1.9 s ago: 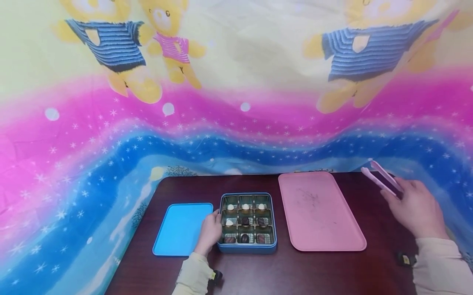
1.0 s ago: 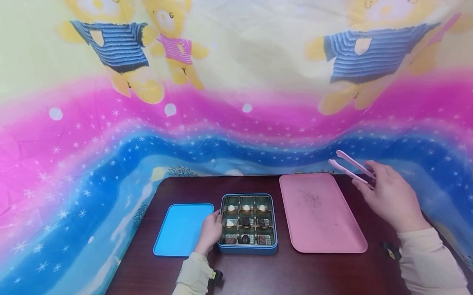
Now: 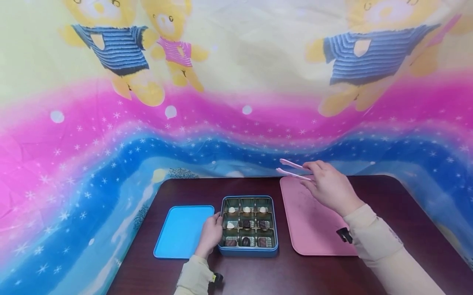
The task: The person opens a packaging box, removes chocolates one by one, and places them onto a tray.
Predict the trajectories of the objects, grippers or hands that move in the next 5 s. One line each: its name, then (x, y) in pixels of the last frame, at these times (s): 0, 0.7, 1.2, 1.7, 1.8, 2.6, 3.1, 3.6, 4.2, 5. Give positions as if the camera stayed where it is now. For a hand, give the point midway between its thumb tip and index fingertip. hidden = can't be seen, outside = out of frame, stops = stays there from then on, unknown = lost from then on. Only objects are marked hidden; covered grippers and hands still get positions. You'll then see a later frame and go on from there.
pink tongs: (297, 170) (278, 175) (268, 179) (256, 184) (254, 186) (244, 198) (238, 204) (234, 206) (231, 208) hidden
right hand: (306, 175) (285, 178) (277, 181) (264, 186) (262, 187) (252, 199) (248, 205) (243, 207) (235, 209) (233, 209)

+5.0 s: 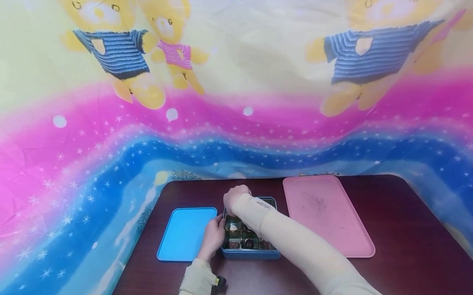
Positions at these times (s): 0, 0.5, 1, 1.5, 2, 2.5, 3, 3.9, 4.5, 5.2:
pink tongs: hidden hidden hidden hidden (232, 208) (236, 209) hidden hidden (233, 208) (245, 191)
right hand: (235, 210) (232, 210) (233, 209) (239, 207) (238, 205) (242, 206) (238, 209) (236, 208) (236, 206) (250, 188)

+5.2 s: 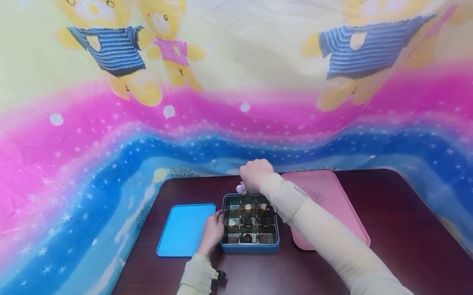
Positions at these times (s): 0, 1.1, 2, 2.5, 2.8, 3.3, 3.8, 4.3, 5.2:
pink tongs: (242, 187) (296, 176) (304, 191) (304, 193) (303, 193) (302, 188) (286, 176) (267, 177) (248, 201)
round white chocolate: (240, 189) (292, 179) (300, 193) stops
right hand: (248, 184) (303, 177) (310, 187) (309, 191) (306, 192) (309, 184) (294, 176) (276, 177) (255, 200)

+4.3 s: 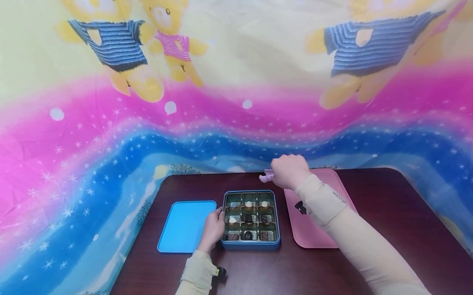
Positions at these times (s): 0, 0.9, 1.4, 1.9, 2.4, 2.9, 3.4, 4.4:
pink tongs: (268, 175) (249, 199) (248, 201) hidden hidden hidden (248, 203) (251, 195)
right hand: (278, 175) (257, 198) (252, 203) (253, 202) (247, 201) (252, 200) (252, 202) (255, 196)

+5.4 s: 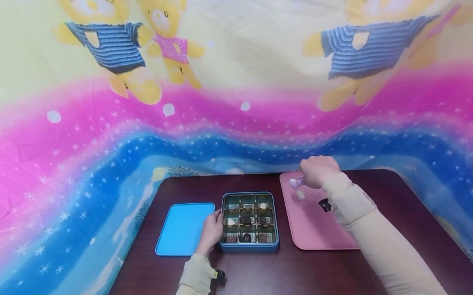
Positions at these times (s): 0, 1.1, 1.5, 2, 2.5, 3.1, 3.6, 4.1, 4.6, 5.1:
pink tongs: (299, 181) (316, 193) (316, 194) (317, 194) (317, 193) (294, 173) (276, 184) (269, 196) (264, 203) hidden
round white chocolate: (293, 184) (313, 194) stops
right hand: (307, 182) (321, 188) (321, 193) (322, 194) (327, 189) (304, 176) (285, 186) (280, 200) (269, 205) (265, 205)

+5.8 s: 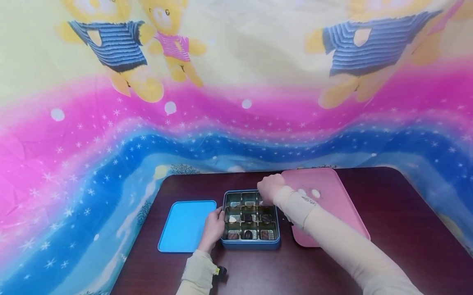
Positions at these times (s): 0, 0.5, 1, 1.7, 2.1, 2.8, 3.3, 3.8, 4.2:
pink tongs: hidden (265, 201) (268, 192) (301, 175) (315, 178) (330, 189) (331, 191) (331, 186) (315, 175)
round white chocolate: hidden (263, 203) (264, 195) (294, 177) (310, 180) (326, 190) (328, 193) (328, 193) hidden
right hand: (267, 203) (269, 202) (275, 190) (309, 177) (322, 179) (336, 185) (336, 189) (335, 185) (324, 184)

